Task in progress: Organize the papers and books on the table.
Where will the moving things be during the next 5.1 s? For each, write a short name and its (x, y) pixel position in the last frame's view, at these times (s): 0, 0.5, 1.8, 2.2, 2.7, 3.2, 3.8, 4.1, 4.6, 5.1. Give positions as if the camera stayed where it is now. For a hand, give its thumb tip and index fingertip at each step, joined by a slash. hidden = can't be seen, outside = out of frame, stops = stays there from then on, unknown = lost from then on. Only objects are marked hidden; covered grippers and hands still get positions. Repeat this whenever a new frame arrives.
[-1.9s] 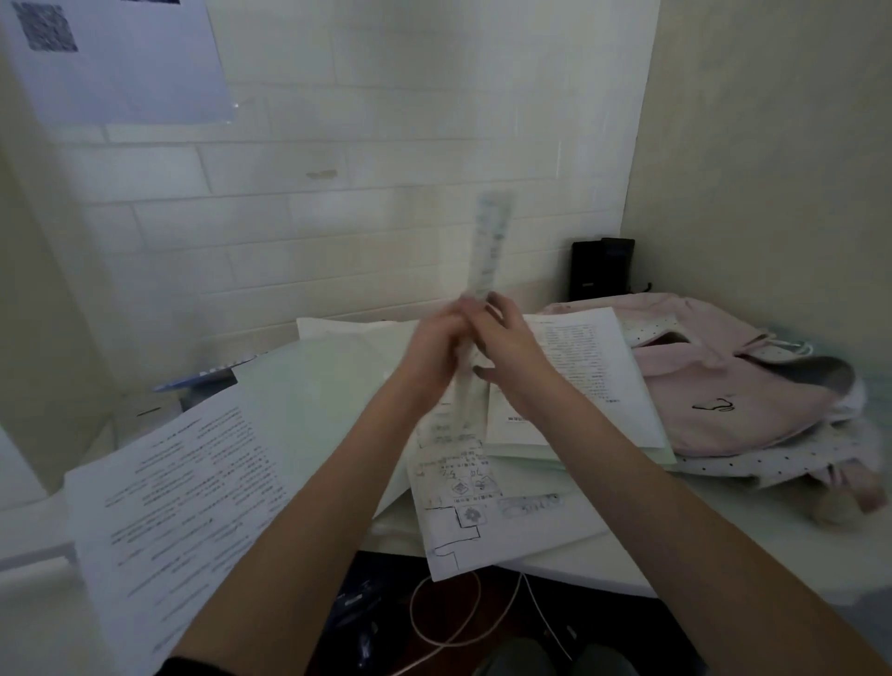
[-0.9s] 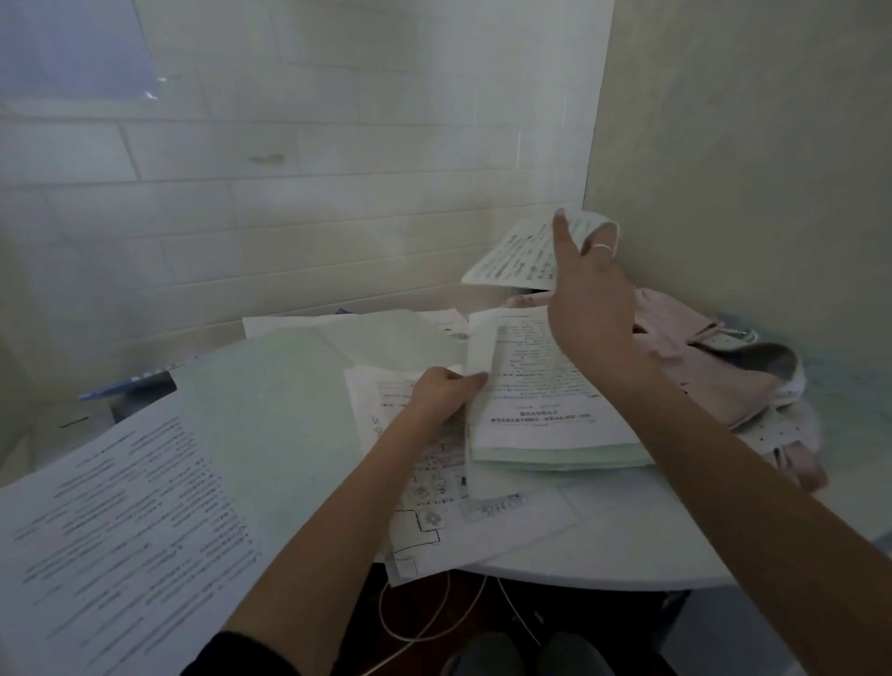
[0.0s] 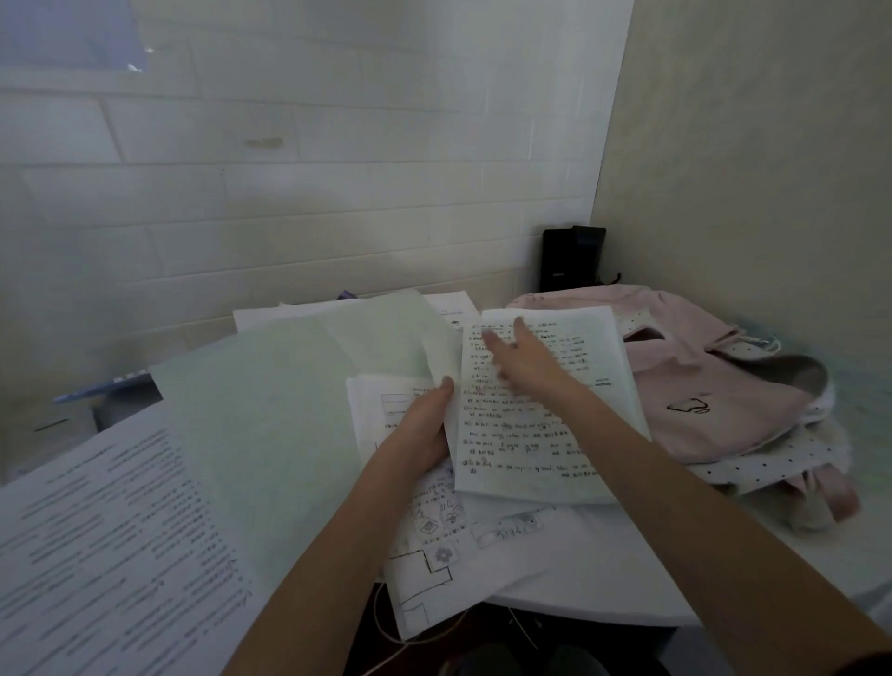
pale green sheet of handwritten notes: (537, 415) (528, 410) (342, 361) (373, 392) (363, 396) (381, 399) (351, 486) stops
stack of white and green papers: (541, 407) (528, 407) (350, 367) (373, 390) (366, 390) (382, 393) (366, 440) stops
white worksheet with diagrams: (446, 523) (446, 523) (446, 516) (446, 530) (461, 492) (563, 274) (497, 216) (463, 297) (411, 280) (310, 332)
folded pale green sheet: (518, 499) (518, 499) (518, 499) (504, 437) (502, 424) (691, 482) (530, 427) (480, 428) (453, 424) (417, 390)
left hand: (452, 381)/(476, 389) (483, 399)/(474, 388) (294, 355)/(257, 340) (343, 371)/(269, 322) (336, 389)/(320, 360) (341, 388)/(324, 344) (461, 338)/(406, 286) (432, 366)/(402, 287) (350, 350)/(317, 317) (225, 342)/(233, 354)
right hand: (479, 333)/(522, 315) (547, 363)/(552, 364) (506, 590)/(472, 441) (484, 606)/(475, 458) (557, 481)/(514, 436) (610, 307)/(603, 328) (475, 277)/(499, 273) (415, 318)/(414, 304) (335, 359)/(351, 317) (436, 395)/(469, 373)

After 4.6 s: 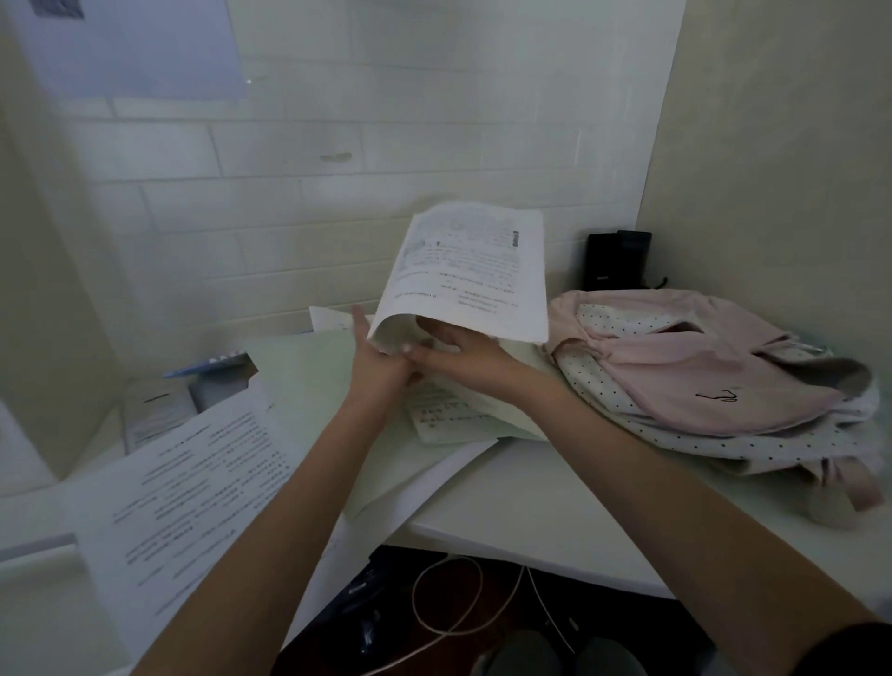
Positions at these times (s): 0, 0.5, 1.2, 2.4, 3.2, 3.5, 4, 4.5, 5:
white worksheet with diagrams: (467, 276) (374, 323) (323, 296) (350, 321) (418, 331) (410, 329) (404, 304) (468, 302) (496, 355)
folded pale green sheet: (502, 407) (467, 378) (455, 357) (525, 321) (556, 310) (493, 252) (467, 290) (517, 334) (502, 418)
left hand: (410, 338)/(381, 309) (305, 328)/(308, 340) (328, 351)/(324, 336) (283, 336)/(282, 345) (368, 336)/(370, 336) (384, 327)/(385, 316) (398, 315)/(407, 322) (413, 371)/(435, 342) (398, 365)/(424, 351)
right hand: (400, 343)/(412, 309) (484, 384)/(514, 367) (459, 411)/(466, 351) (591, 340)/(578, 313) (585, 331)/(586, 298) (519, 323)/(483, 294) (450, 390)/(433, 372) (463, 386)/(443, 384) (536, 375)/(541, 385)

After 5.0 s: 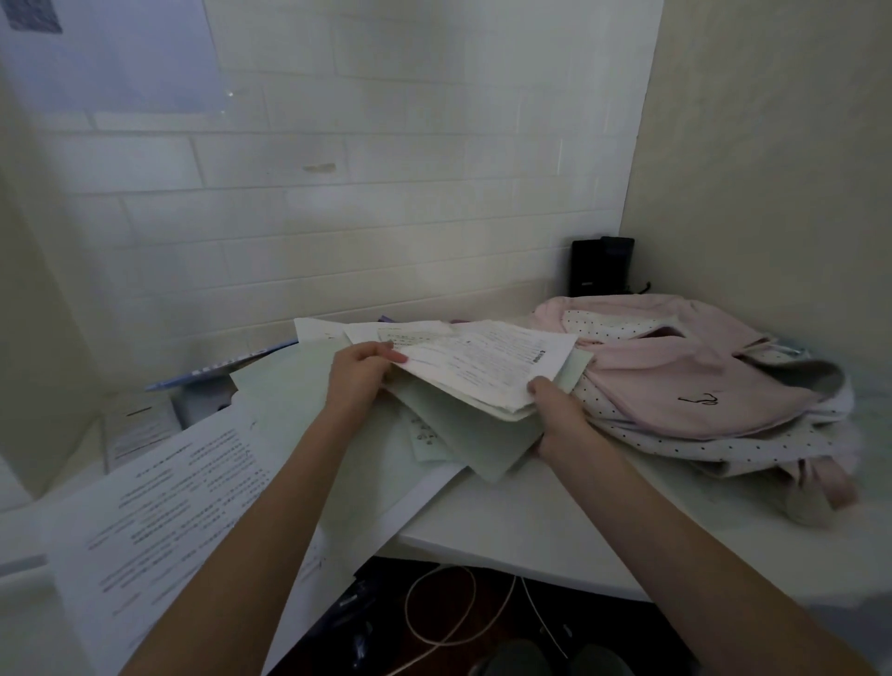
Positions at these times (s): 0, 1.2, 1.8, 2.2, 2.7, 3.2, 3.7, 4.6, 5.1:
pale green sheet of handwritten notes: (428, 439) (428, 439) (428, 439) (428, 439) (428, 439) (428, 439) (463, 451) (490, 399) (521, 397)
stack of white and green papers: (428, 439) (428, 439) (428, 439) (428, 439) (428, 439) (449, 433) (448, 395) (520, 264) (591, 253)
white worksheet with diagrams: (481, 362) (483, 278) (482, 299) (484, 287) (538, 264) (468, 368) (452, 395) (517, 286) (563, 285)
left hand: (383, 375)/(408, 360) (437, 362)/(443, 321) (449, 288)/(450, 282) (436, 316)/(446, 317) (498, 378)/(507, 352) (403, 370)/(360, 340) (397, 340)/(388, 340) (468, 305)/(473, 291) (459, 317)/(435, 294)
right hand: (521, 382)/(527, 391) (500, 327)/(511, 308) (530, 261)/(530, 254) (501, 318)/(555, 277) (478, 318)/(517, 281) (506, 355)/(525, 352) (485, 392)/(515, 369) (573, 261)/(570, 253) (606, 255)/(607, 246)

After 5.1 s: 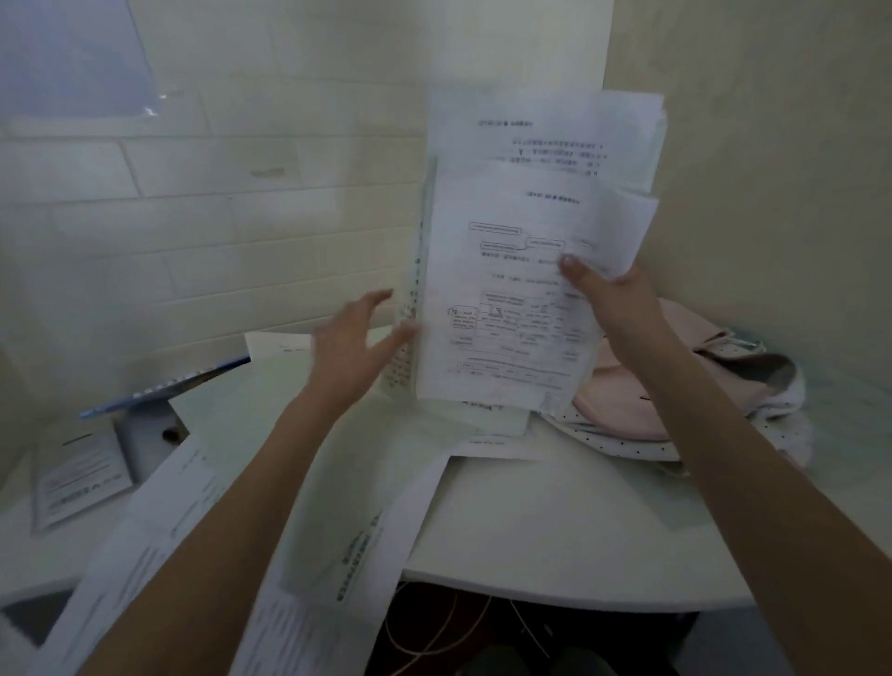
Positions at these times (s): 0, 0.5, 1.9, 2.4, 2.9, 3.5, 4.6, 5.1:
pale green sheet of handwritten notes: (467, 415) hidden (383, 511) (351, 479) (325, 452) (360, 426) (408, 441) (394, 369)
stack of white and green papers: (523, 265) (475, 332) (376, 404) (348, 390) (322, 380) (347, 344) (399, 318) (506, 279)
white worksheet with diagrams: (519, 290) (488, 342) (402, 396) (373, 381) (338, 369) (354, 331) hidden hidden
long white printed sheet: (265, 599) (292, 615) (299, 651) (299, 619) (472, 293) (447, 348) (397, 310) (495, 286)
large blank green sheet: (348, 467) (307, 451) (401, 467) stops
left hand: (415, 326)/(391, 303) (388, 418)/(371, 375) (352, 390)/(343, 378) (324, 375)/(320, 360) (291, 372)/(277, 355) (310, 349)/(294, 329) (383, 334)/(372, 302) (460, 313)/(445, 286)
right hand: (560, 259)/(561, 249) (516, 317)/(517, 305) (393, 652)/(323, 580) (357, 515)/(337, 486) (519, 351)/(511, 352) (499, 381)/(477, 367) (510, 324)/(501, 335) (553, 305)/(548, 280)

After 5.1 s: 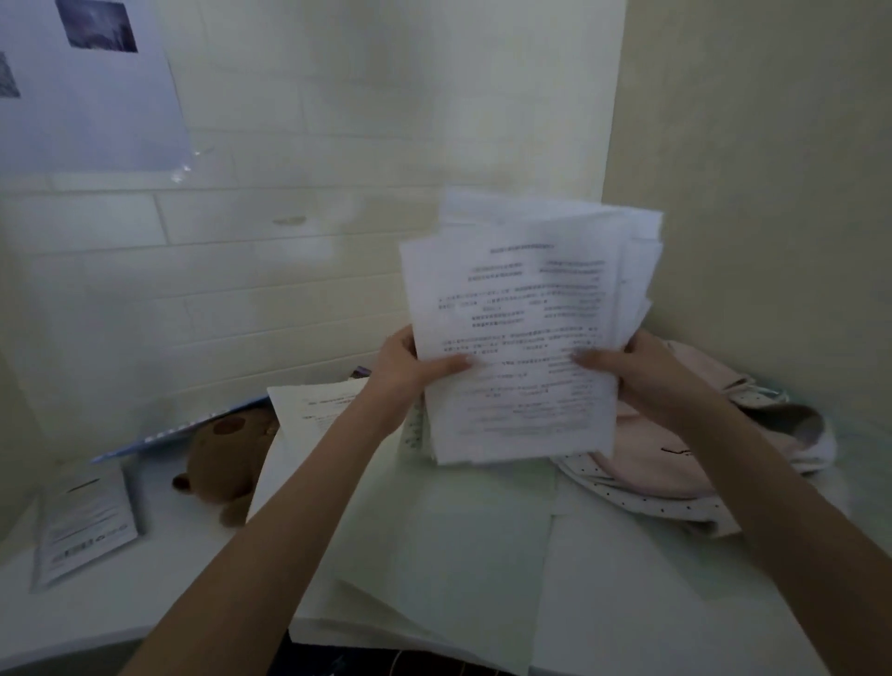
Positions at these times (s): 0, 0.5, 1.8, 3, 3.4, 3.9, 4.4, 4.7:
pale green sheet of handwritten notes: (414, 425) (432, 403) (535, 438) (510, 376) (465, 444) (454, 446) stops
stack of white and green papers: (527, 334) (561, 342) (534, 449) (510, 376) (465, 447) (456, 449) stops
long white printed sheet: (516, 342) (554, 342) hidden hidden hidden hidden hidden hidden
pink polka-dot backpack: (690, 439) (690, 439) (690, 439) (690, 439) (690, 439) (644, 419) (629, 402) (623, 390)
green sheet with scribbles and large writing: hidden hidden outside outside outside outside outside (832, 426)
left hand: (477, 362)/(461, 334) (444, 388)/(452, 381) (460, 426)/(452, 441) (476, 354)/(461, 356) (427, 443)/(429, 419) (616, 440)/(617, 423) (719, 412)/(720, 395) (635, 383)/(631, 376)
right hand: (570, 355)/(564, 328) (608, 321)/(599, 315) (559, 416)/(555, 407) (557, 377)/(573, 363) (530, 459)/(518, 432) (756, 444)/(784, 412) (877, 478)/outside (837, 451)/outside

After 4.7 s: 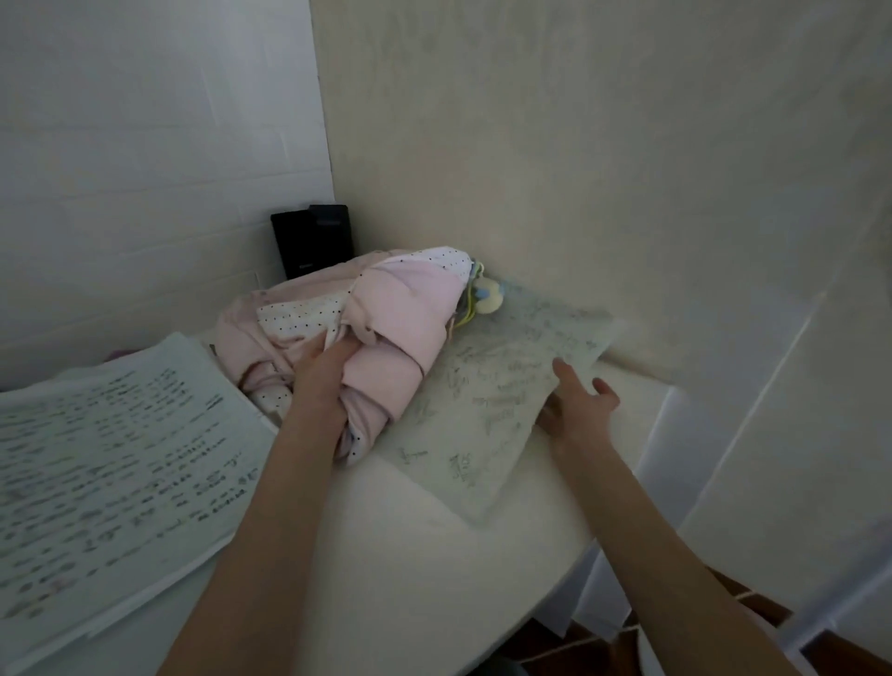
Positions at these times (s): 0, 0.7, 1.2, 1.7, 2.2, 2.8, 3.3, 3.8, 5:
stack of white and green papers: (111, 495) (111, 495) (111, 495) (111, 495) (111, 495) (111, 495) (111, 495) (147, 495) outside
pink polka-dot backpack: (355, 342) (341, 340) (283, 359) (355, 396) stops
green sheet with scribbles and large writing: (488, 390) hidden hidden hidden outside (63, 396) outside (66, 519) outside
left hand: (365, 332)/(357, 325) (379, 323)/(368, 323) (416, 268)/(466, 323) (299, 429)/(336, 460) (8, 377)/(30, 351) (13, 414)/(7, 405) (69, 441)/(77, 404) (31, 442)/outside outside
right hand: (546, 360)/(588, 375) (512, 370)/(551, 273) (428, 279)/(398, 140) (359, 219)/(374, 76) (330, 290)/(324, 263) (314, 389)/(297, 390) (272, 438)/(243, 411) (274, 446)/(248, 398) (123, 311)/(136, 282)

